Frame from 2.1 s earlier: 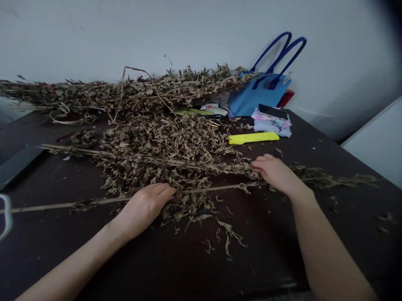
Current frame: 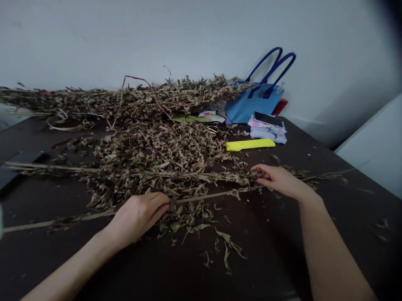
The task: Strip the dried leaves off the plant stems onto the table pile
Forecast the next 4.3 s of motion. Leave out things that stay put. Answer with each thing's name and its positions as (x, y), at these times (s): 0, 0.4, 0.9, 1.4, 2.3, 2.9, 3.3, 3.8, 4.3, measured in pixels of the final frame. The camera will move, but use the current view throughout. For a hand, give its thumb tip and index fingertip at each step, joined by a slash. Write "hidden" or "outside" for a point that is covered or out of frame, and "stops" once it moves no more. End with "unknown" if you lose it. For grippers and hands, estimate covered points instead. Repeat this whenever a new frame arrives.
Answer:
long, mostly bare dried stem: (192, 199) (193, 201) (192, 199) (192, 200) (194, 204) (193, 208) stops
left hand: (167, 205)/(170, 205) (169, 207)/(172, 208) (169, 206)/(171, 207) (171, 206)/(174, 205) (171, 209)/(175, 208) (171, 213)/(173, 216) (171, 211)/(172, 216) (171, 210)/(173, 215) (170, 211)/(171, 217)
right hand: (257, 179)/(251, 172) (255, 175)/(257, 175) (257, 177)/(249, 164) (264, 173)/(259, 168) (251, 172)/(248, 176) (250, 172)/(246, 175) (248, 151)/(245, 148) (249, 134)/(243, 135) unknown

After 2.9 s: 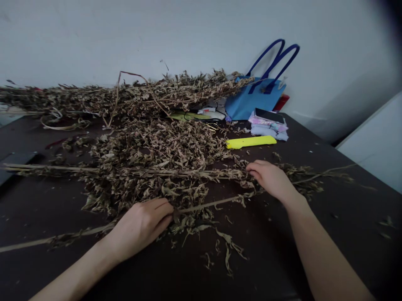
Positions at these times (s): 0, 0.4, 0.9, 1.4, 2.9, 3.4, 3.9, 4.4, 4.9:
yellow utility knife: (251, 142) (247, 141) (246, 144) hidden (211, 120) stops
long, mostly bare dried stem: (193, 209) (194, 208) (193, 208) (192, 208) (193, 205) (189, 205) stops
left hand: (170, 215)/(173, 218) (170, 213)/(172, 217) (170, 212)/(173, 217) (170, 213)/(170, 219) (169, 212)/(172, 213) (162, 211)/(165, 214) (160, 209)/(162, 212) (163, 211)/(166, 213) (162, 208)/(165, 210)
right hand: (252, 171)/(247, 174) (249, 149)/(246, 146) (250, 131)/(244, 133) unknown

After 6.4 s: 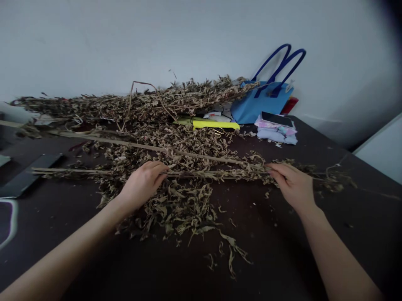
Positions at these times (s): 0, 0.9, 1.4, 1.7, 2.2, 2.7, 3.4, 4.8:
long, mostly bare dried stem: (192, 156) (191, 144) (187, 152) (189, 152) (190, 152) (185, 164) (194, 164) (192, 161)
left hand: (166, 175)/(170, 171) (175, 167)/(178, 156) (152, 246)/(160, 213) (178, 224)/(185, 195) (207, 261)/(226, 240) (207, 232)/(217, 215) (173, 166)/(184, 162) (125, 158)/(138, 152)
right hand: (269, 171)/(265, 168) (279, 169)/(274, 164) (272, 172)/(267, 167) (271, 172)/(266, 167) (274, 172)/(269, 166) (268, 175)/(262, 170) (288, 170)/(293, 155) (266, 177)/(259, 169)

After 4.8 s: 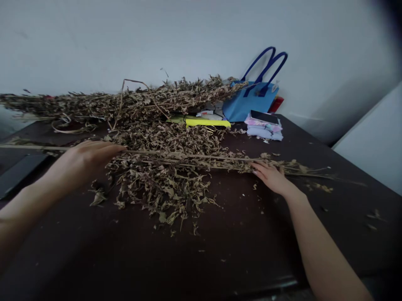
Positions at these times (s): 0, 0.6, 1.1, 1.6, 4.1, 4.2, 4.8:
long, mostly bare dried stem: (185, 156) (185, 162) (189, 162) (217, 172) (198, 166) stops
left hand: (119, 154)/(132, 148) (100, 170)/(115, 161) (132, 166)/(146, 158) (202, 173)/(210, 167) (129, 171)/(132, 174) (130, 172)/(132, 176) (118, 167)/(124, 164)
right hand: (255, 170)/(249, 164) (283, 157)/(278, 152) (284, 160)/(279, 158) (241, 175)/(228, 167) (264, 161)/(262, 162) (264, 160)/(263, 163) (268, 161)/(270, 163)

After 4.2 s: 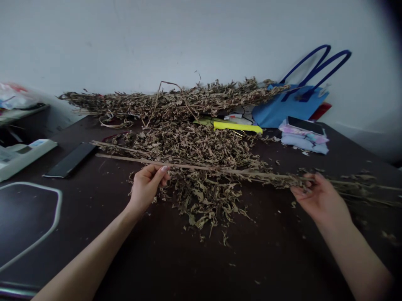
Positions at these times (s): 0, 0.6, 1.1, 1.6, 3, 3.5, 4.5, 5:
long, mostly bare dried stem: (232, 171) (232, 168) (230, 166) (226, 171) (222, 172) (219, 171) (226, 171) (227, 181)
left hand: (167, 169)/(168, 173) (158, 163)/(162, 160) (178, 180)/(183, 173) (179, 166)/(182, 160) (183, 167)/(182, 171) (186, 171)/(188, 174) (191, 179)/(193, 175) (193, 182)/(194, 182)
right hand: (311, 175)/(309, 178) (317, 177)/(320, 180) (310, 174)/(303, 177) (299, 179)/(292, 178) (288, 176)/(281, 177) (288, 174)/(284, 176) (289, 173)/(280, 176) (291, 177)/(277, 179)

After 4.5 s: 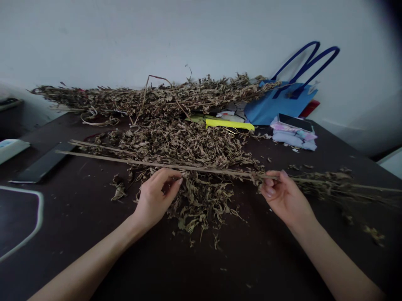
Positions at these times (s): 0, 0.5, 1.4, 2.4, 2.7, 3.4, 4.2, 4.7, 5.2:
long, mostly bare dried stem: (217, 171) (217, 182) (218, 185) (216, 182) (217, 177) (214, 172) (212, 191) (207, 172) (205, 169)
left hand: (179, 182)/(181, 177) (181, 185)/(182, 184) (181, 184)/(184, 184) (165, 171)/(167, 172) (166, 176)/(171, 174) (203, 230)/(214, 201) (181, 179)/(194, 183) (148, 153)/(161, 162) (137, 149)/(150, 156)
right hand: (280, 172)/(271, 174) (282, 176)/(268, 178) (278, 183)/(269, 184) (274, 181)/(264, 181) (274, 177)/(266, 178) (275, 176)/(267, 177) (257, 196)/(245, 189) (264, 187)/(254, 180) (277, 177)/(269, 176)

